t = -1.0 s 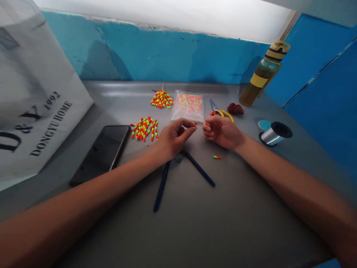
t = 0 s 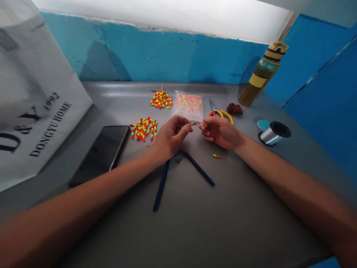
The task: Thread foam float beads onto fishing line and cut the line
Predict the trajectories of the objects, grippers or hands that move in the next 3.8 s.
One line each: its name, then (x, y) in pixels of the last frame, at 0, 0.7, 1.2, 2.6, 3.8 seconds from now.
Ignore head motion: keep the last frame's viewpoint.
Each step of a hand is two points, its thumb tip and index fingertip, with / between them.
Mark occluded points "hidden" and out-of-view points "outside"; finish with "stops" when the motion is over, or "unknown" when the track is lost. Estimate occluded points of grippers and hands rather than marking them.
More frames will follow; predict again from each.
fishing line strung with foam beads: (216, 156) (216, 156) (223, 150) hidden hidden
left hand: (191, 127)/(189, 128) (185, 121)/(186, 119) (189, 133)/(197, 134) (204, 150)/(206, 145) (195, 133)/(201, 130)
right hand: (204, 121)/(208, 126) (201, 121)/(203, 128) (198, 122)/(202, 131) (191, 126)/(188, 130) (210, 138)/(201, 137)

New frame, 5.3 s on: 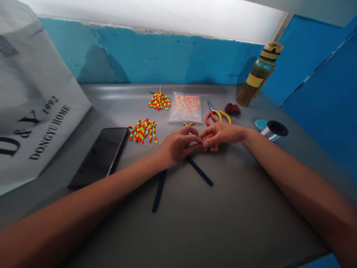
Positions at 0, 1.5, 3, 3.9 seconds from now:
yellow-green foam bead: hidden (195, 130) (199, 138) (189, 125)
left hand: (200, 147)/(203, 147) (195, 133)/(195, 132) (199, 139)/(199, 140) (186, 125)/(186, 125)
right hand: (204, 148)/(197, 145) (206, 145)/(211, 147) (202, 144)/(206, 148) (209, 144)/(207, 151)

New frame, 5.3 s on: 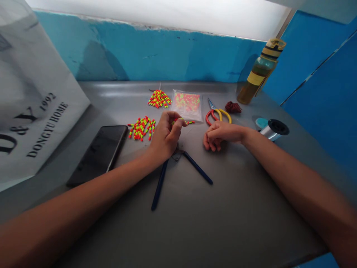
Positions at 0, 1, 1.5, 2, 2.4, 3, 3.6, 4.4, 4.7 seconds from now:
fishing line strung with foam beads: hidden (190, 130) (190, 131) (187, 133) (190, 133) (188, 132) (184, 130) (173, 121) (174, 122)
yellow-green foam bead: (184, 123) (189, 125) (187, 130) (188, 132) (190, 133) hidden hidden hidden hidden
red foam bead: hidden hidden (214, 144) (214, 144) (214, 144) (214, 144) (210, 141) (205, 138) (207, 140)
left hand: (181, 122)/(181, 121) (192, 128)/(191, 124) (195, 133)/(194, 132) (200, 136)/(199, 133) (198, 138)/(200, 139) (199, 135)/(199, 139) (195, 130)/(194, 131) (182, 120)/(180, 123) (184, 120)/(182, 124)
right hand: (209, 142)/(208, 149) (187, 131)/(197, 140) (189, 128)/(192, 134) (189, 126)/(194, 133) (193, 120)/(194, 125) (201, 145)/(190, 137) (193, 142)/(184, 132) (212, 140)/(203, 142) (206, 138)/(206, 143)

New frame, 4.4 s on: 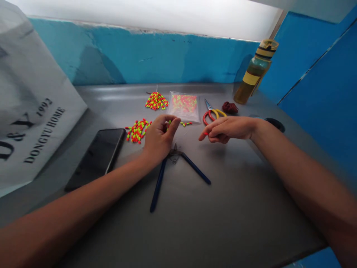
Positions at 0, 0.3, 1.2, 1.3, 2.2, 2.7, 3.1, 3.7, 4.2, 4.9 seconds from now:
red foam bead: (201, 138) (204, 140) (199, 140) (201, 139) (201, 140) (200, 140) (200, 142) (189, 128) stops
left hand: (179, 121)/(177, 125) (180, 121)/(178, 126) (195, 136)/(192, 137) (193, 133)/(189, 133) (195, 139)/(196, 123) (199, 146)/(200, 141) (200, 145)/(200, 145) (190, 130)/(189, 130) (192, 133)/(192, 133) (192, 132)/(192, 130)
right hand: (209, 140)/(200, 142) (203, 138)/(203, 143) (198, 140)/(200, 144) (199, 139)/(202, 142) (200, 142)/(203, 143) (201, 143)/(204, 143) (200, 145)/(204, 144) (208, 159)/(210, 159) (188, 131)/(190, 130) (192, 122)/(196, 125)

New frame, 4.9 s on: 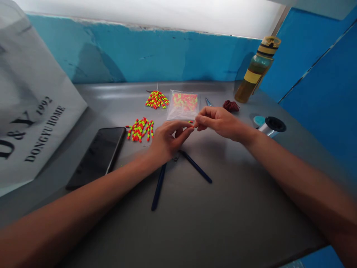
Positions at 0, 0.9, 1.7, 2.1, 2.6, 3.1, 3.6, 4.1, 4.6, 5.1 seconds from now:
fishing line strung with foam beads: hidden hidden hidden hidden hidden hidden (175, 148) (176, 144) (173, 143) (166, 153)
left hand: (193, 130)/(193, 128) (192, 129)/(192, 128) (193, 132)/(193, 131) (192, 130)/(192, 129) (190, 128)/(189, 128) (185, 127)/(184, 126) (199, 129)/(196, 134) (193, 128)/(198, 135) (184, 109)/(186, 118) (189, 118)/(181, 136)
right hand: (193, 120)/(198, 124) (203, 100)/(205, 111) (196, 132)/(204, 133) (201, 142)/(210, 140) (202, 146)/(210, 146) (203, 146)/(210, 147) (214, 93)/(225, 105) (216, 98)/(220, 108) (207, 114)/(213, 120) (210, 100)/(217, 109)

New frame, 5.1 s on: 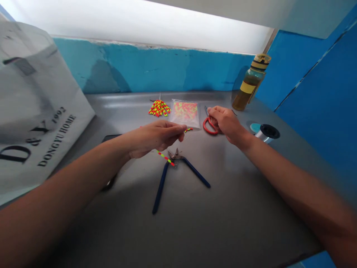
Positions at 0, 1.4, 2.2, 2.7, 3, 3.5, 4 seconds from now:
left hand: (188, 127)/(181, 143) (189, 125)/(190, 131) (194, 128)/(195, 135) (193, 127)/(193, 135) stops
right hand: (208, 109)/(214, 118) (195, 127)/(193, 135) (222, 124)/(224, 124) (215, 123)/(223, 117) (216, 123)/(222, 117) (214, 128)/(215, 120) (217, 130)/(221, 117)

